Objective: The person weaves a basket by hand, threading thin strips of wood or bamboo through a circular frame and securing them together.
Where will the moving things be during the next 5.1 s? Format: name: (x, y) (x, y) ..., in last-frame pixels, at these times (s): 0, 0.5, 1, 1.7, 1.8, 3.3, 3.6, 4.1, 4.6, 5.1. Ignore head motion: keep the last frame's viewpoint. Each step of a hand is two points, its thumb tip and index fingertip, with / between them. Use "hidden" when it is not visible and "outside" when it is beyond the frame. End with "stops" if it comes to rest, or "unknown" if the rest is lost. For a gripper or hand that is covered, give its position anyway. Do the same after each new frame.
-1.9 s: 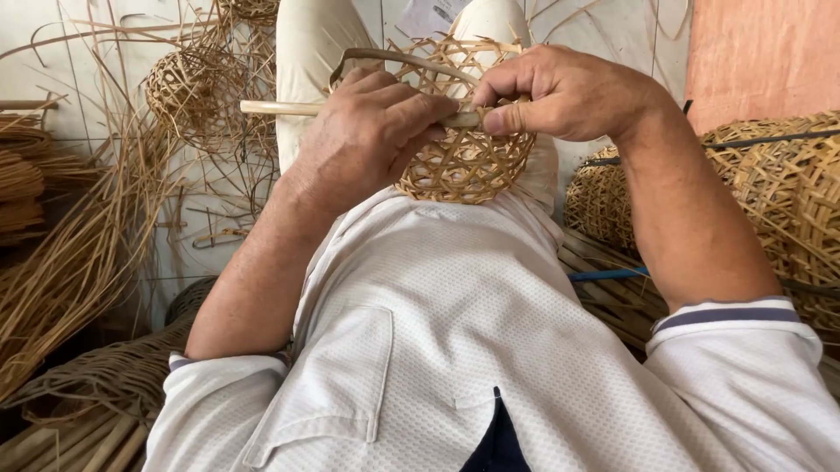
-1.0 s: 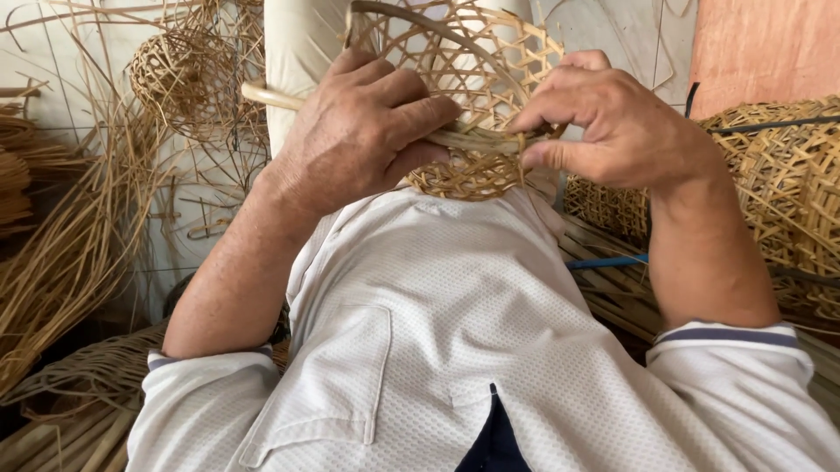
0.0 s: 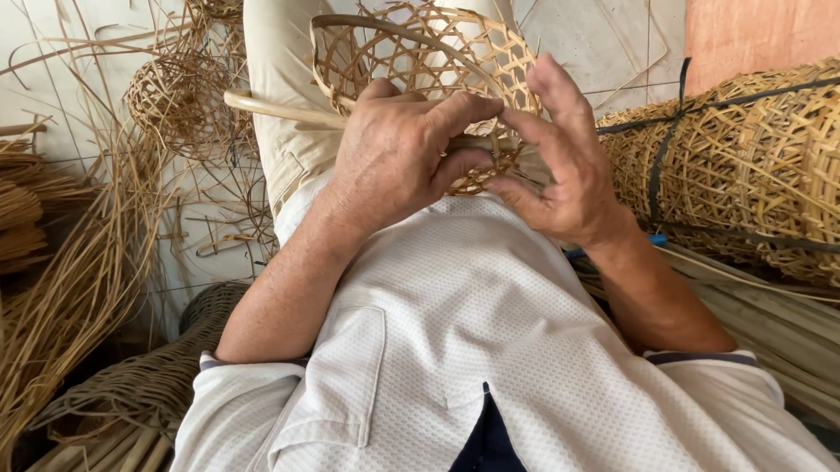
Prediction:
small open-weave bamboo basket: (433, 85) (439, 86) (442, 82) (445, 87) (448, 89) (452, 82) (467, 77) (475, 79) (473, 80) (460, 78)
thick curved bamboo rim strip: (278, 111) (293, 116) (294, 111) (294, 115) (297, 111) (301, 104) (311, 107) (317, 106) (316, 103) (309, 102)
thin bamboo binding strip: (496, 144) (492, 146) (496, 151) (507, 148) (654, 144) (517, 163) (548, 172) (557, 188) (544, 173) (553, 176)
left hand: (499, 158)/(489, 107) (491, 141)/(476, 114) (497, 145)/(487, 117) (506, 149)/(491, 124) (511, 158)/(497, 135) (515, 164)/(507, 136) (544, 183)/(508, 160) (542, 179)/(514, 171) (534, 182)/(501, 166) (521, 176)/(495, 152)
right hand: (485, 176)/(506, 103) (502, 173)/(505, 170) (507, 184)/(500, 178) (521, 165)/(521, 181) (503, 178)/(521, 181) (520, 171)/(519, 179) (545, 183)/(553, 197) (559, 193)/(580, 205) (545, 185)/(547, 200) (553, 183)/(567, 178)

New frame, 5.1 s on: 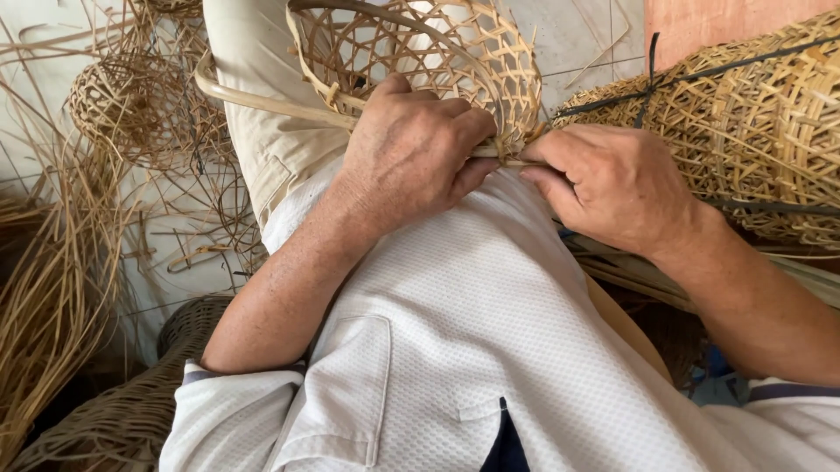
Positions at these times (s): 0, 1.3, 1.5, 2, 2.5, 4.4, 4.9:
small open-weave bamboo basket: (423, 68) (437, 66) (440, 65) (436, 69) (424, 69) (412, 59) (399, 72)
thick curved bamboo rim strip: (262, 104) (278, 110) (279, 113) (281, 114) (278, 109) (260, 122) (253, 127)
thin bamboo binding strip: (525, 163) (521, 153) (524, 159) (523, 149) (504, 143) hidden (552, 36)
left hand: (494, 165)/(466, 143) (528, 149)/(476, 147) (515, 159)/(493, 145) (515, 155)/(483, 138) (510, 141)/(459, 119) (505, 142)/(465, 125) (499, 121)/(459, 104)
right hand: (526, 169)/(539, 163) (511, 171)/(519, 167) (519, 176)/(517, 174) (521, 162)/(526, 156) (501, 160)/(499, 153) unknown

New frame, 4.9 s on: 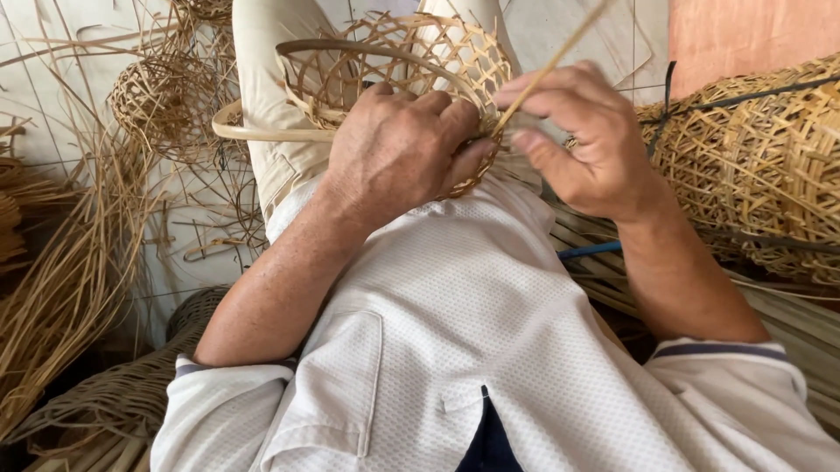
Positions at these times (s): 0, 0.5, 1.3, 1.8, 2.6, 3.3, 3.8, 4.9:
small open-weave bamboo basket: (404, 92) (401, 95) (398, 83) (422, 93) (398, 99) (400, 124) (432, 119) (450, 115)
thick curved bamboo rim strip: (265, 134) (261, 131) (259, 141) (311, 150) (275, 208) (303, 223) (293, 215) (253, 156)
thin bamboo binding strip: (549, 68) (535, 56) (580, 77) (595, 120) (585, 136) (568, 136) (584, 138) (588, 123)
left hand: (496, 143)/(460, 124) (468, 150)/(453, 122) (470, 154)/(477, 83) (341, 169)/(318, 102) (240, 217)/(239, 171) (310, 213)/(345, 187) (318, 81)/(355, 83) (463, 144)/(436, 123)
right hand: (517, 128)/(505, 103) (476, 121)/(487, 123) (485, 149)/(463, 118) (506, 173)/(492, 145) (495, 172)/(476, 165) (498, 182)/(481, 176) (496, 200)/(480, 193) (507, 199)/(492, 182)

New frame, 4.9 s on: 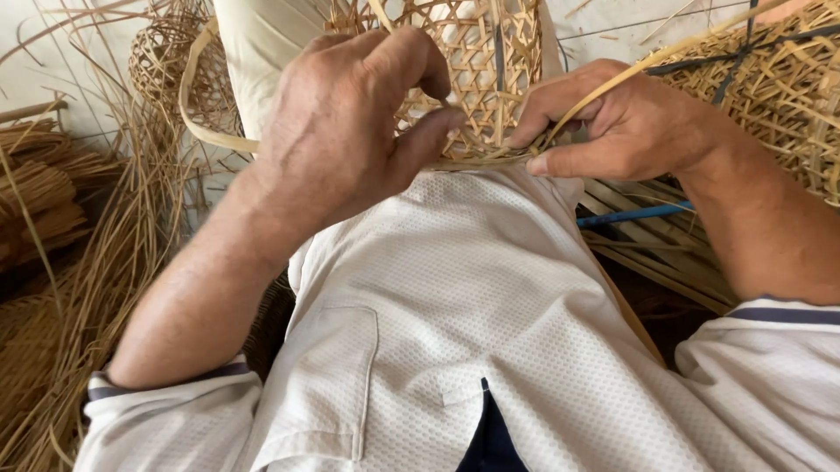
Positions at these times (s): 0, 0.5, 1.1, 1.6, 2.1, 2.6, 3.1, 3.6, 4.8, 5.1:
thick curved bamboo rim strip: (223, 140) (240, 122) (247, 120) (258, 110) (264, 108) (271, 104) (274, 107) (272, 111) (280, 108) (257, 107)
thin bamboo binding strip: (637, 68) (622, 69) (603, 70) (607, 70) (607, 69) (616, 76) (605, 72) (613, 73) (636, 72) (625, 79)
left hand: (463, 112)/(430, 87) (473, 143)/(453, 113) (467, 159)/(493, 148) (471, 148)/(496, 131) (474, 151)/(463, 136) (486, 153)/(515, 151) (478, 158)/(524, 141) (472, 148)/(501, 133) (499, 163)/(471, 128) (461, 166)/(434, 114)
right hand: (529, 170)/(511, 149) (518, 164)/(501, 149) (521, 167)/(505, 150) (528, 164)/(513, 143) (528, 162)/(513, 144) (531, 173)/(519, 152) (527, 171)/(517, 148) (532, 170)/(525, 147) (543, 165)/(525, 143) (544, 163)/(531, 139)

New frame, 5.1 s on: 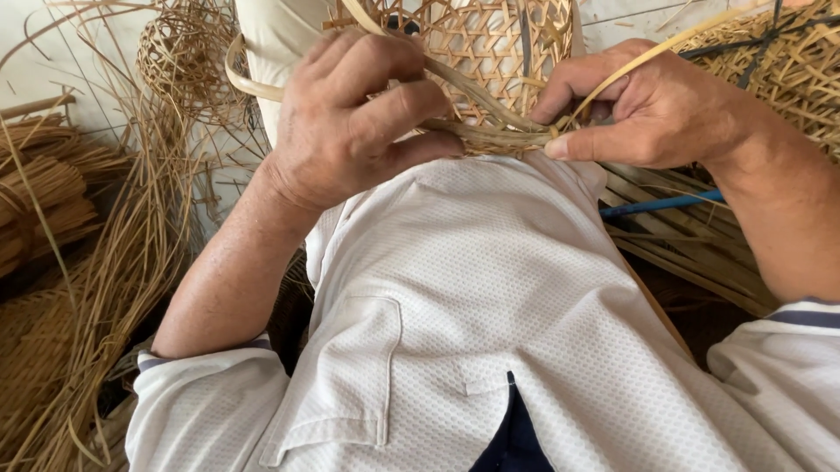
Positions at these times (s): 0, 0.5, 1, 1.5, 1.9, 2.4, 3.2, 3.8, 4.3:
small open-weave bamboo basket: (472, 59) (474, 64) (466, 69) (437, 77) (438, 81) (437, 81) (427, 68) (411, 76) (429, 71)
thick curved bamboo rim strip: (260, 89) (255, 90) (259, 99) (232, 106) (244, 122) (246, 126) (253, 129) (257, 153) (267, 117)
thin bamboo binding strip: (640, 59) (647, 62) (648, 54) (608, 11) (602, 9) (605, 20) (601, 14) (581, 19) (595, 16)
left hand: (469, 150)/(442, 95) (426, 137)/(417, 88) (432, 135)/(417, 109) (403, 121)/(389, 79) (412, 165)/(397, 87) (415, 156)/(378, 130) (447, 131)/(435, 79) (431, 150)/(424, 107) (470, 120)/(439, 91)
right hand: (554, 148)/(540, 124) (556, 151)/(547, 124) (563, 143)/(550, 117) (579, 101)/(550, 75) (570, 100)/(544, 77) (576, 113)/(548, 88) (558, 114)/(535, 92) (545, 118)/(518, 106) (554, 107)/(528, 94)

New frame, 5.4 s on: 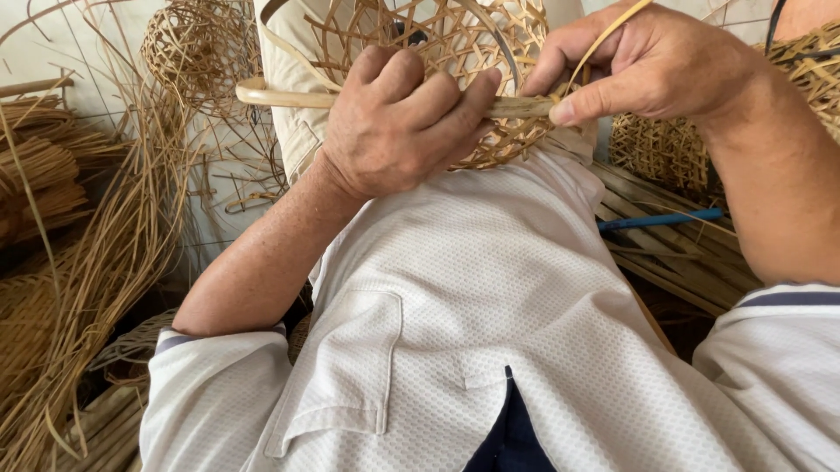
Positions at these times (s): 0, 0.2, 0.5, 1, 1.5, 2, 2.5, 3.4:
small open-weave bamboo basket: (440, 66) (439, 69) (432, 64) (431, 57) (434, 52) (451, 46) (439, 47) (462, 44)
thick curved bamboo rim strip: (283, 98) (289, 94) (285, 104) (283, 86) (277, 89) (282, 77) (279, 79) (279, 65)
thin bamboo binding strip: (606, 33) (608, 41) (610, 32) (602, 24) (605, 17) (690, 80) (686, 69) (679, 88)
left hand: (492, 116)/(492, 79) (497, 125)/(496, 84) (509, 115)/(485, 100) (494, 87)/(495, 87) (519, 120)/(486, 93) (510, 101)/(494, 74) (512, 107)/(495, 79) (509, 88)/(497, 61)
right hand: (557, 119)/(526, 99) (558, 123)/(530, 102) (553, 120)/(528, 102) (553, 116)/(529, 97) (549, 106)/(528, 84) (579, 84)/(562, 76) (550, 101)/(561, 99) (568, 91)/(585, 25)

